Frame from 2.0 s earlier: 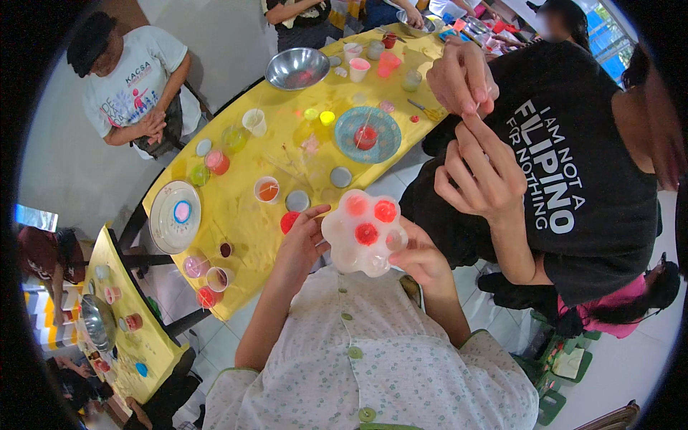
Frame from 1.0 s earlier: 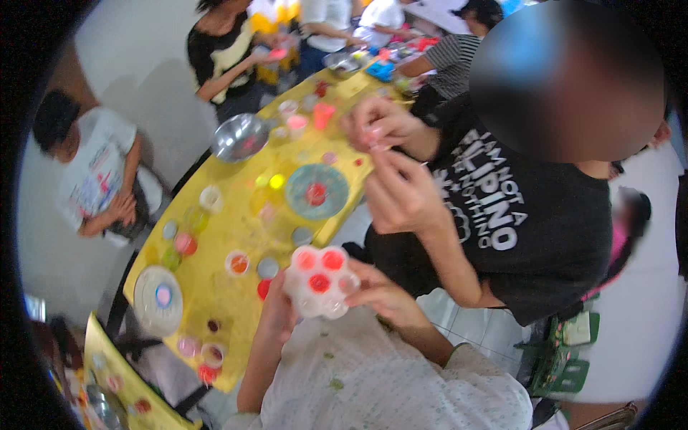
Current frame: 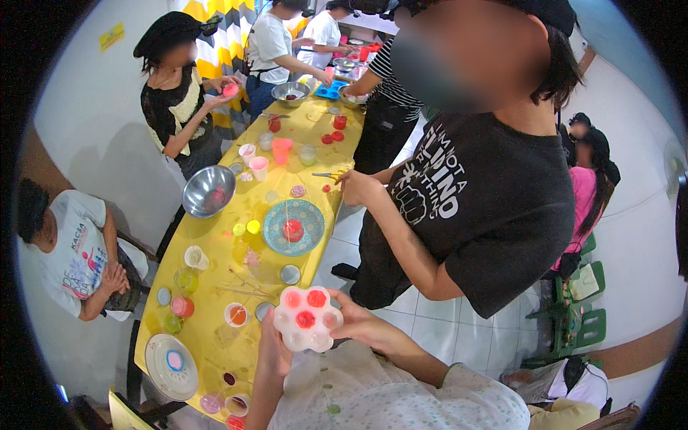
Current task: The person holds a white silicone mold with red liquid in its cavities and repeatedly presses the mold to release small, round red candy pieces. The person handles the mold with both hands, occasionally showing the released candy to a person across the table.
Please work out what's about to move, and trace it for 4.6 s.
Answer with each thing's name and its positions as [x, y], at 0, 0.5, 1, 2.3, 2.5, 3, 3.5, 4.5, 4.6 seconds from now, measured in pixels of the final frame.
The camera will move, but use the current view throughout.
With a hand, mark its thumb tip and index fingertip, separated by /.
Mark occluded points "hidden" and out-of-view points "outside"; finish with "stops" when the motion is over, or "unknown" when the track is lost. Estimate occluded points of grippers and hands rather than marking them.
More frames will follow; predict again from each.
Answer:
white flower-shaped silicone mold: [306, 318] [322, 308] [342, 296] [324, 295] [326, 300] [353, 300] [372, 285] [319, 289] [315, 294]
left hand: [267, 309]/[290, 301] [276, 296]/[301, 289] [298, 288]/[320, 282] [284, 283]/[305, 279] [289, 291]/[311, 286] [303, 296]/[332, 290] [243, 312]/[276, 287] [204, 394]/[212, 343] [202, 399]/[207, 350]
right hand: [330, 332]/[317, 293] [353, 280]/[341, 283] [372, 269]/[368, 275] [353, 266]/[339, 268] [356, 275]/[345, 277] [382, 284]/[362, 274] [400, 273]/[378, 269] [335, 278]/[320, 277] [329, 281]/[314, 282]

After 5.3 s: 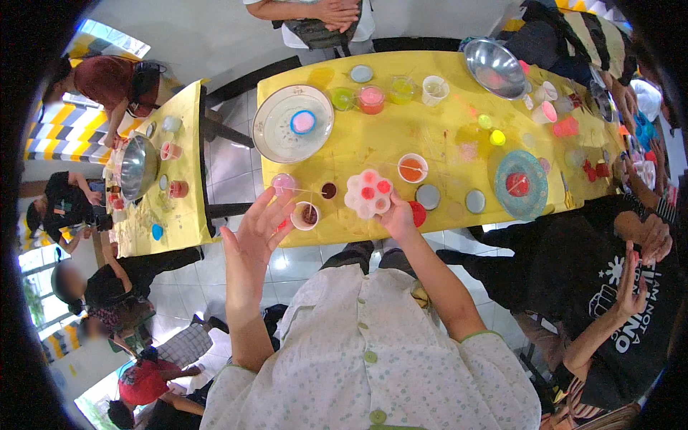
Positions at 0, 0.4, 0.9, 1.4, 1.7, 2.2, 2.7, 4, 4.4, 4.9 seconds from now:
left hand: [219, 223]/[271, 187] [197, 221]/[269, 190] [209, 222]/[307, 175] [482, 284]/[512, 281] [546, 309]/[547, 315] [572, 307]/[566, 325] [575, 294]/[572, 316] [616, 171]/[622, 162] [613, 179]/[632, 169] [561, 163]/[618, 171]
right hand: [393, 189]/[380, 183] [382, 177]/[375, 172] [379, 205]/[377, 189] [462, 317]/[476, 294] [495, 337]/[511, 318] [515, 344]/[532, 327] [520, 338]/[548, 315] [551, 326]/[551, 322] [546, 324]/[544, 320] [544, 324]/[538, 318]

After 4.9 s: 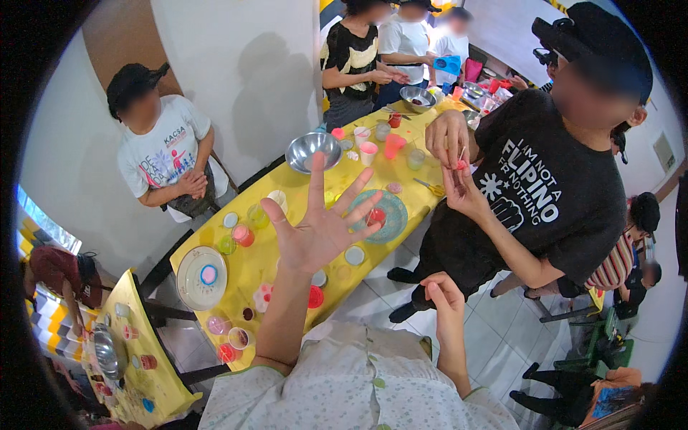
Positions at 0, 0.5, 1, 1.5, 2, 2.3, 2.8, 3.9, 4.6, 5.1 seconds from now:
left hand: [260, 198]/[322, 156] [269, 259]/[326, 232] [297, 284]/[383, 263] [317, 284]/[404, 276] [322, 276]/[407, 276] [323, 275]/[406, 277] [337, 272]/[406, 280] [400, 267]/[437, 282] [399, 260]/[439, 274] [385, 242]/[443, 254]
right hand: [430, 283]/[423, 285] [435, 283]/[422, 294] [396, 317]/[395, 303] [383, 324]/[384, 311] [385, 324]/[385, 314] [385, 327]/[387, 315] [392, 328]/[394, 315] [427, 328]/[431, 319] [428, 324]/[430, 313] [444, 299]/[454, 294]

